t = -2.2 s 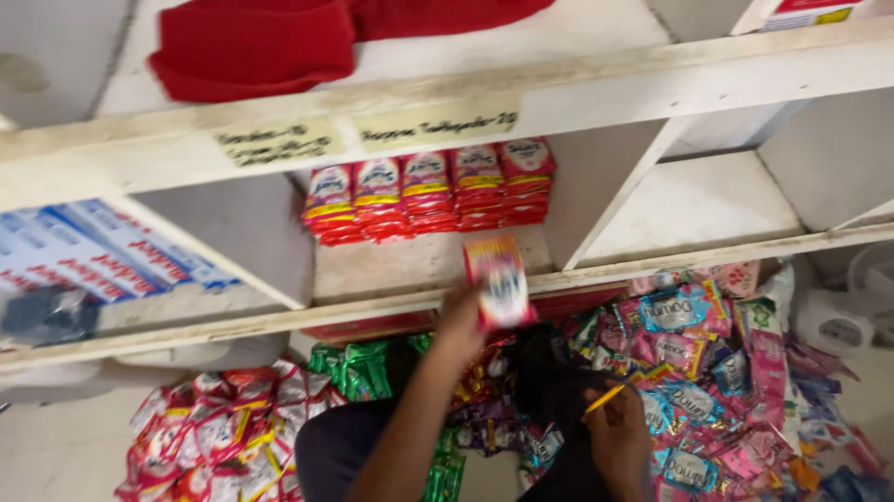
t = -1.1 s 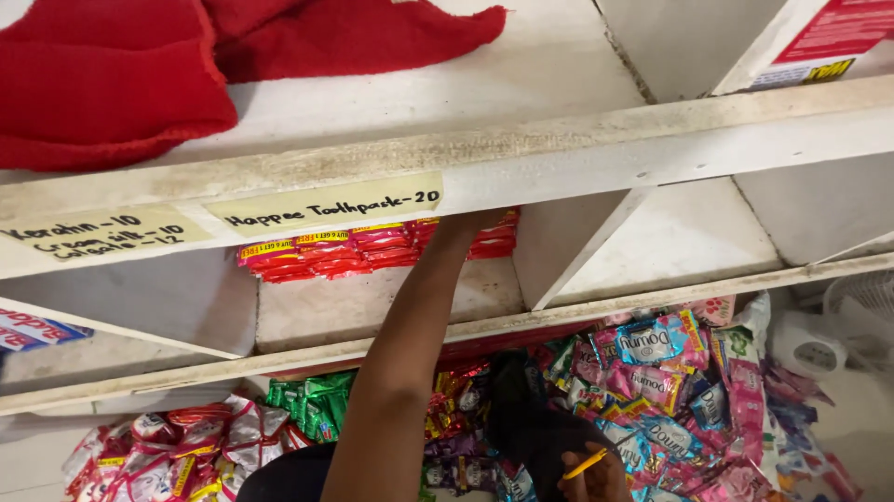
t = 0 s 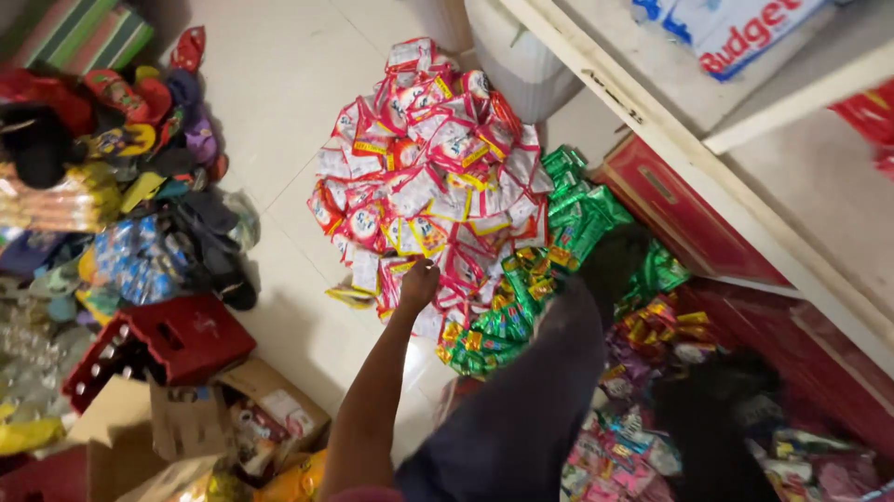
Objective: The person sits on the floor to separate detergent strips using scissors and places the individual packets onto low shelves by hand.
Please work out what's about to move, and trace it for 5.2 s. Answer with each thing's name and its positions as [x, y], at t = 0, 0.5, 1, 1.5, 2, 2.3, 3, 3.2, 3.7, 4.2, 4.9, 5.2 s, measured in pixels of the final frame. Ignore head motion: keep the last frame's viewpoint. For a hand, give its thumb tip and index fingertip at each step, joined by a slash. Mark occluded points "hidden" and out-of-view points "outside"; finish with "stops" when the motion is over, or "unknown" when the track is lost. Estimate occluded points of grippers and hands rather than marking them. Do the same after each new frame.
strip of pink Surf sachets: [412, 195] [412, 195] [372, 155] [416, 174] [596, 493] [644, 496] hidden outside outside outside [616, 501] outside
left hand: [439, 262]/[431, 256] [411, 218]/[390, 195] [373, 170]/[362, 156] [387, 207]/[395, 161] outside outside unknown

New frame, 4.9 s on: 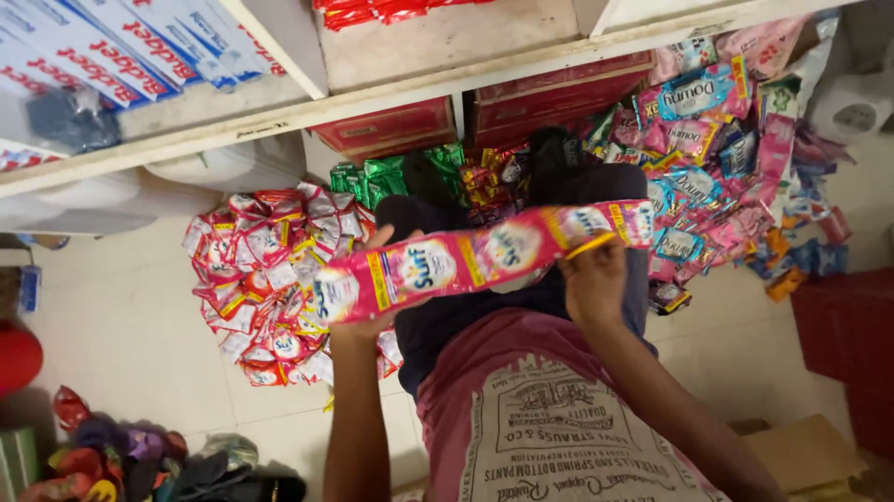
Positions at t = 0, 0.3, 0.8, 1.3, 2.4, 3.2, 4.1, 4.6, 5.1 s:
yellow-handled scissors: [583, 248] [553, 268] [485, 345] [498, 317] [499, 302] [496, 291] [516, 285] [500, 290] [496, 288]
strip of pink Surf sachets: [475, 259] [474, 245] [484, 210] [514, 181] [540, 168] [538, 160] [502, 192] [519, 172] [514, 173]
left hand: [351, 268]/[390, 232] [326, 246]/[369, 215] [326, 199]/[431, 155] [365, 160]/[480, 111] [385, 148]/[504, 102] [376, 145]/[494, 95] [406, 171]/[505, 130] [381, 166]/[498, 112] [375, 164]/[490, 107]
right hand: [581, 244]/[597, 230] [543, 286]/[545, 272] [489, 395]/[478, 373] [505, 360]/[484, 342] [502, 338]/[485, 324] [496, 331]/[482, 315] [519, 317]/[496, 300] [501, 324]/[483, 308] [495, 326]/[480, 310]

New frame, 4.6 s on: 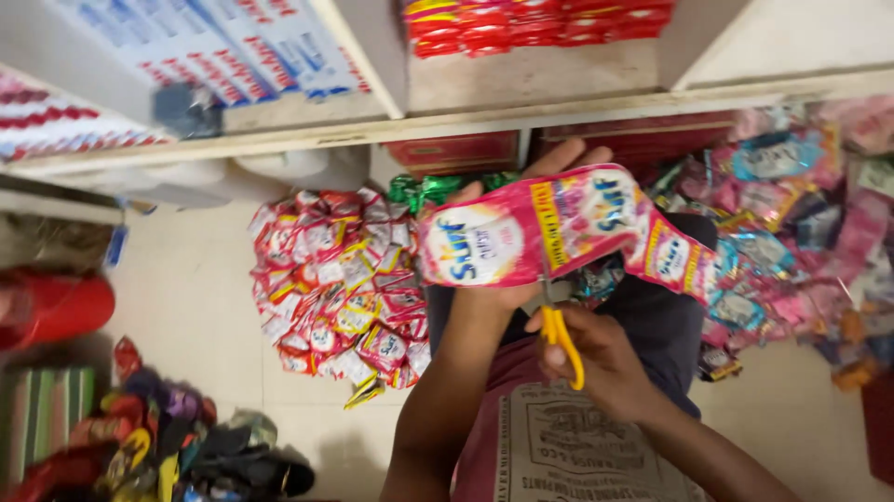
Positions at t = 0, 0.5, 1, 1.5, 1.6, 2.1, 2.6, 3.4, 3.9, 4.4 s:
yellow-handled scissors: [552, 315] [548, 313] [547, 308] [543, 309] [542, 309] [544, 301] [544, 294] [544, 289] stops
strip of pink Surf sachets: [594, 206] [589, 207] [595, 211] [592, 214] [592, 215] [596, 217] [596, 219] [595, 223] [594, 226] [603, 227]
left hand: [469, 183]/[581, 150] [466, 181]/[574, 145] [469, 185]/[580, 146] [466, 188]/[575, 149] [465, 189]/[576, 151] [471, 190]/[583, 154] [469, 194]/[582, 160] [470, 199]/[580, 174] [466, 207]/[573, 184] [471, 207]/[577, 201]
right hand: [549, 347]/[532, 330] [543, 349]/[529, 332] [542, 343]/[528, 327] [536, 344]/[524, 332] [536, 343]/[524, 332] [540, 335]/[528, 324] [540, 327]/[528, 318] [537, 320]/[526, 315] [539, 316]/[525, 311] [539, 311]/[535, 321]

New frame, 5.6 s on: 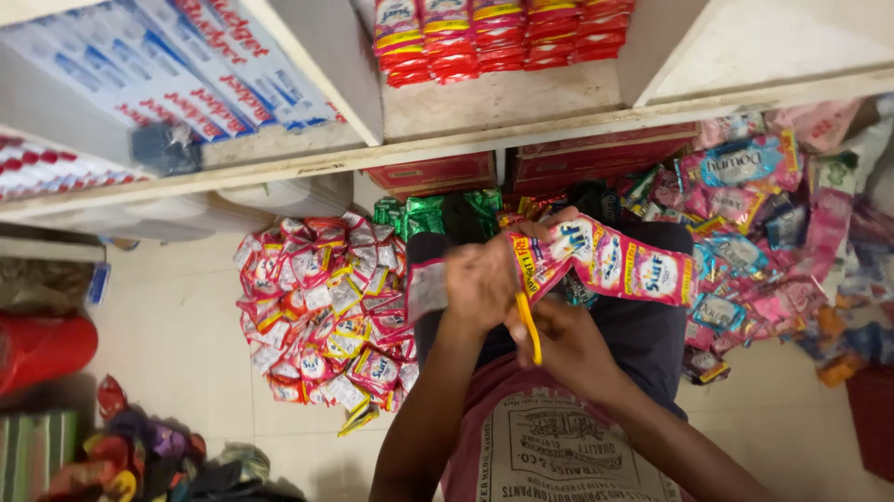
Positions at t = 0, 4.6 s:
yellow-handled scissors: [524, 304] [599, 292]
strip of pink Surf sachets: [601, 258] [615, 308]
left hand: [459, 244]/[545, 233] [538, 307]/[543, 320]
right hand: [520, 335]/[517, 336] [600, 324]/[610, 301]

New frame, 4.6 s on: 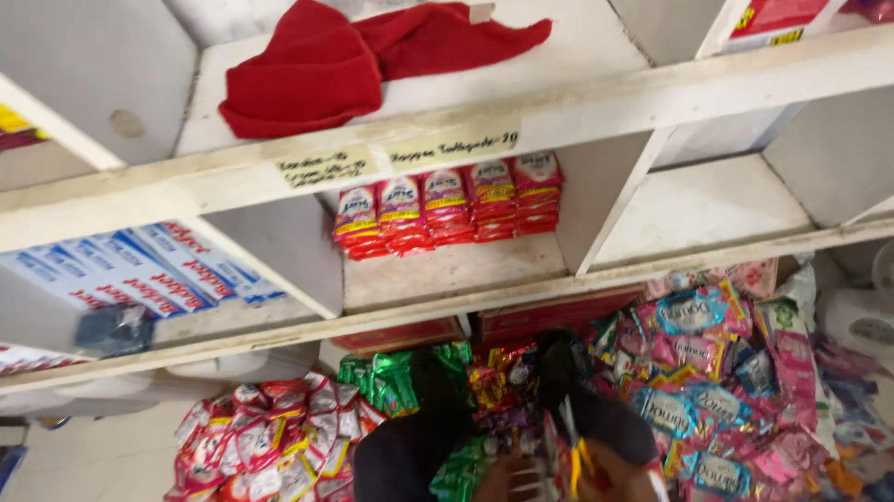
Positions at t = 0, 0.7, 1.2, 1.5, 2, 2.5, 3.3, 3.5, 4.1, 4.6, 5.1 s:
yellow-handled scissors: [574, 453] [610, 431] [598, 411] [605, 406] [573, 397] [604, 478] outside outside outside outside outside
strip of pink Surf sachets: [594, 471] [565, 467] [543, 467] [551, 477] [555, 461] [540, 464] [561, 449] [554, 456] stops
left hand: [518, 471]/[526, 485] [454, 438]/[487, 452] [462, 442]/[511, 430] [447, 453]/[497, 428] [448, 437]/[499, 416] [415, 444]/[473, 412] [426, 432]/[488, 396] [407, 444]/[465, 407] [421, 453]/[467, 406] [448, 438]/[484, 403] [425, 444]/[475, 418]
right hand: [581, 493]/[587, 464] [596, 452]/[598, 431] [588, 436]/[590, 414] [592, 429]/[592, 410] [565, 417]/[565, 402] [589, 494]/[582, 467] outside outside outside outside outside

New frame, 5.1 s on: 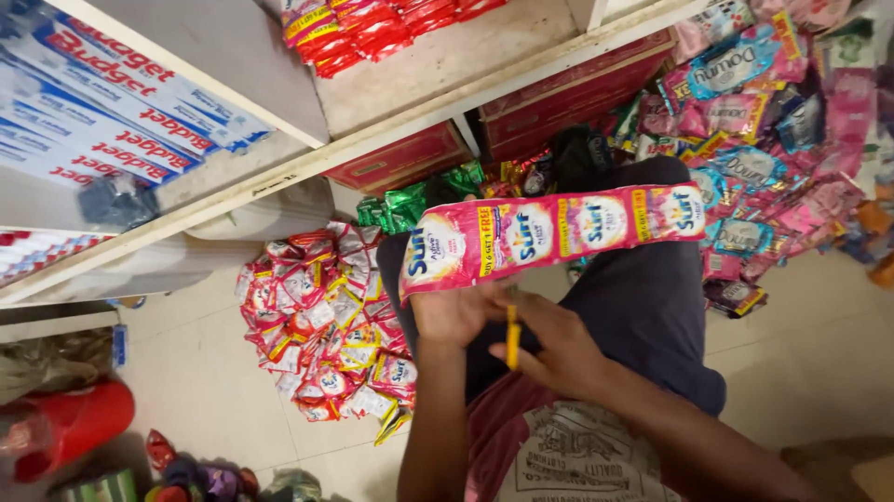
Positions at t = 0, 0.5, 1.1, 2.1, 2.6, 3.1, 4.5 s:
left hand: [417, 243]/[466, 212] [414, 244]/[461, 188] [425, 252]/[465, 195] [426, 254]/[464, 197] [426, 254]/[462, 197] [424, 256]/[460, 199] [424, 262]/[469, 205]
right hand: [497, 350]/[502, 297] [508, 376]/[495, 365] [511, 357]/[497, 351] [509, 356]/[496, 353] [511, 359]/[501, 355] [508, 361]/[503, 357] [517, 343]/[505, 342]

